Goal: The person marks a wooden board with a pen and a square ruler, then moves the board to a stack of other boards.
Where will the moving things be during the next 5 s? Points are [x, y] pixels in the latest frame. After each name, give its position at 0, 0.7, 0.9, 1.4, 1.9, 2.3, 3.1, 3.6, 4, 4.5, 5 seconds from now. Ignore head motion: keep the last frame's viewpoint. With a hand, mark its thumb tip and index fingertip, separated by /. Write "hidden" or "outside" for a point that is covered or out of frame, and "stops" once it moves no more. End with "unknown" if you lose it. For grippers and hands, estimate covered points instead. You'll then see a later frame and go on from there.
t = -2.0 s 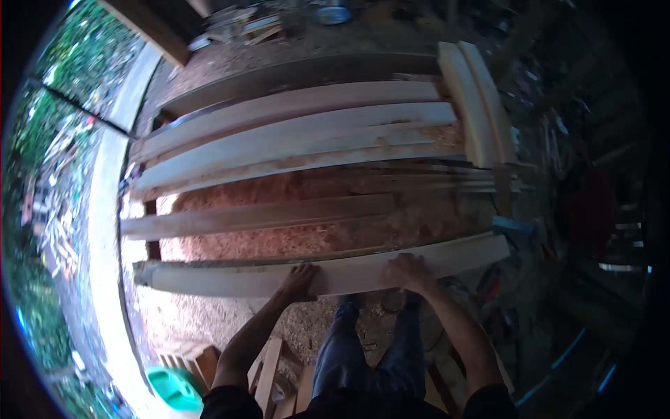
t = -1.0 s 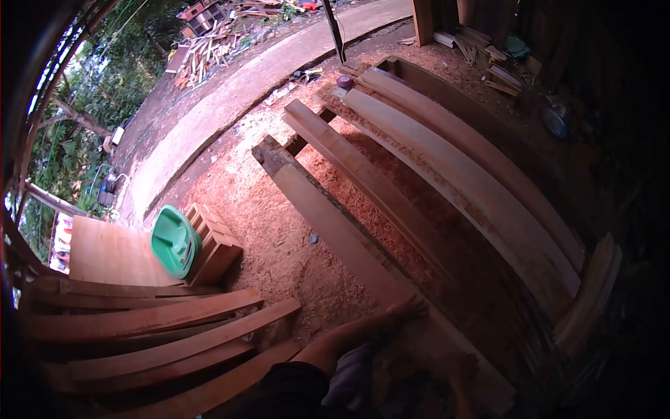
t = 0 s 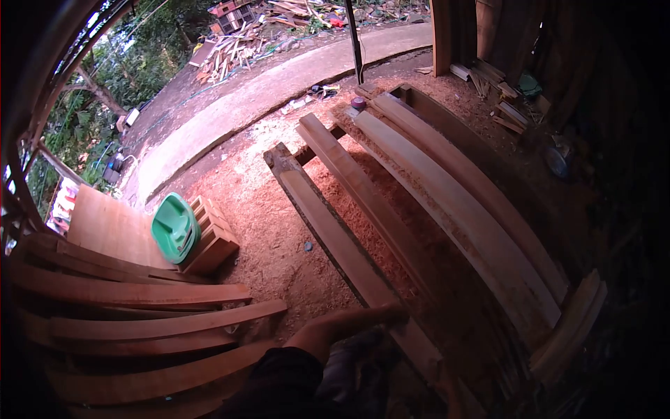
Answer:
long planed wooden board: [385, 301] [361, 278] [337, 244] [328, 232] [362, 276] [380, 302] [351, 256] [353, 262] [355, 261] [351, 263] [389, 303]
left hand: [385, 333]/[405, 323] [360, 302]/[377, 294] [329, 261]/[344, 254] [313, 226]/[326, 216] [327, 265]/[353, 251] [331, 262]/[356, 251] [337, 260]/[357, 251] [350, 255]/[361, 253] [343, 253]/[355, 251] [348, 258]/[351, 255] [341, 251]/[354, 241]
right hand: [426, 385]/[439, 361] [387, 341]/[405, 322] [356, 309]/[372, 287] [343, 284]/[360, 262] [352, 274]/[359, 258] [365, 291]/[373, 278] [369, 290]/[377, 278] [406, 319]/[413, 314] [413, 333]/[418, 323] [400, 321]/[408, 313] [411, 306]/[417, 299]

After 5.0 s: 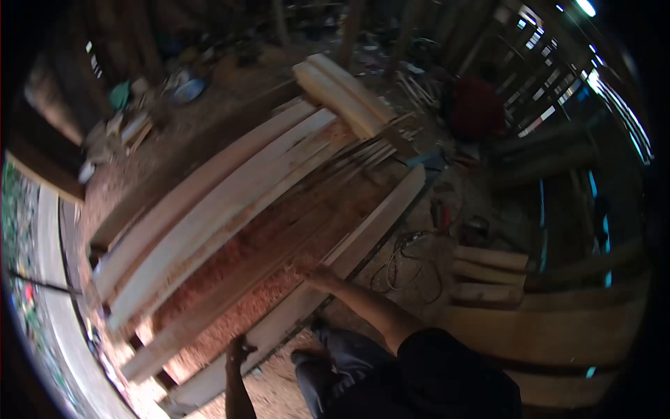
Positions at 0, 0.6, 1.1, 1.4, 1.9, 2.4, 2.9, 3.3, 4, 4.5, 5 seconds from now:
long planed wooden board: [304, 299] [310, 292] [312, 300] [305, 307] [289, 328] [293, 324] [295, 336] [272, 356] outside hidden hidden
left hand: [258, 351]/[245, 338] [256, 349]/[244, 335] [265, 355]/[259, 347] [264, 355]/[259, 346] [271, 343]/[258, 336] [262, 338]/[269, 339] [267, 354]/[271, 345] [252, 376]/[253, 364] outside unknown
right hand: [305, 276]/[297, 271] [306, 278]/[303, 273] [319, 290]/[319, 287] [334, 284]/[328, 281] [348, 278]/[339, 271] [332, 295]/[316, 290] [348, 307]/[320, 289] [338, 328]/[307, 310] outside outside unknown

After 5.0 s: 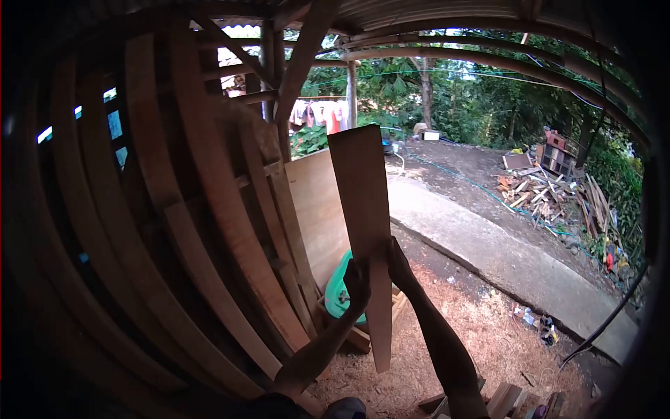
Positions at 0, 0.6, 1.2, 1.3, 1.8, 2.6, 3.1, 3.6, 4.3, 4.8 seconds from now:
long planed wooden board: [371, 251] [320, 251] [322, 246] [325, 247] [321, 267] [299, 263] [304, 261] [313, 258] [312, 249] [311, 251]
left hand: [364, 261]/[364, 265] [317, 256]/[313, 262] [310, 228]/[302, 235] [315, 231]/[304, 238] [319, 264]/[312, 272] [297, 235]/[289, 257] [287, 230]/[270, 234] [281, 205]/[259, 211] [268, 181]/[248, 186] [255, 176]/[240, 182]
right hand: [389, 242]/[381, 236] [327, 236]/[320, 241] [322, 235]/[316, 242] [326, 235]/[317, 243] [319, 250]/[308, 259] [338, 298]/[324, 297] [317, 268]/[309, 276] [318, 250]/[308, 258] [317, 232]/[306, 241] [318, 227]/[308, 238]

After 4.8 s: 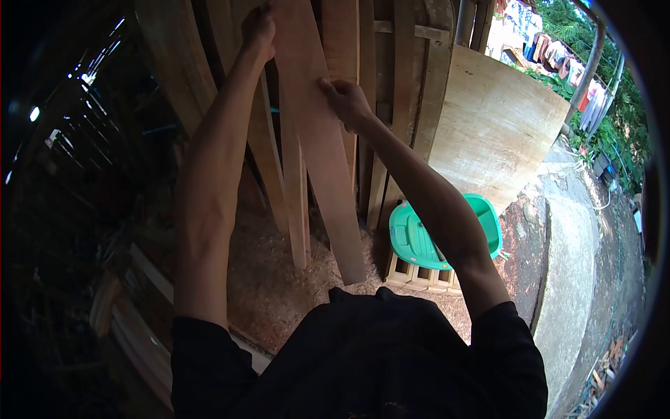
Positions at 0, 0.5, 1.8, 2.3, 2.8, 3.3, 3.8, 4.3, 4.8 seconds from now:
long planed wooden board: [312, 105] [309, 105] [320, 116] [318, 79] [336, 77] [345, 124] [335, 124] stops
left hand: [269, 2]/[272, 6] outside/[269, 3] outside/[272, 1] [276, 27]/[279, 35] [326, 102]/[326, 107] [335, 164]/[333, 166] [356, 116]/[316, 103] [327, 125]/[329, 119] [345, 123]/[311, 107]
right hand: [320, 79]/[326, 91] [316, 80]/[320, 92] [334, 108]/[334, 120] [358, 179]/[363, 173] [343, 75]/[349, 59] [349, 151]/[348, 137] [339, 158]/[345, 149] [329, 146]/[343, 122] [337, 154]/[336, 135]

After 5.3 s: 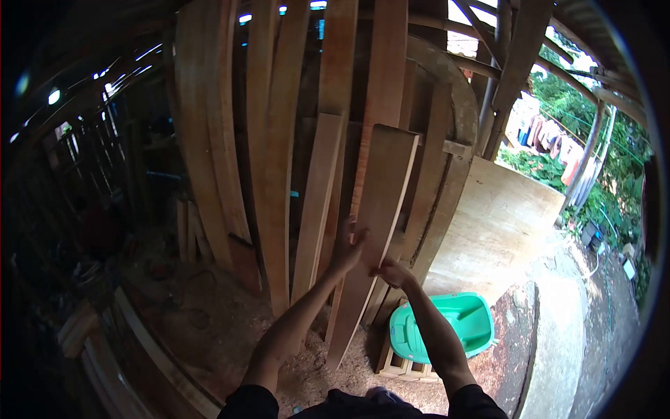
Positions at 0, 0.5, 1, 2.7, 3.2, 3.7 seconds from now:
long planed wooden board: [372, 246] [388, 207] [409, 199] hidden hidden hidden
left hand: [366, 230]/[362, 223] [384, 189]/[384, 186] [407, 186]/[404, 184] [257, 417]/[259, 418] [218, 399]/[221, 400] [163, 347]/[164, 350]
right hand: [369, 274]/[365, 262] [392, 220]/[396, 209] [413, 208]/[413, 197] [308, 334]/[310, 337] [250, 334]/[253, 335] [189, 293]/[191, 293]

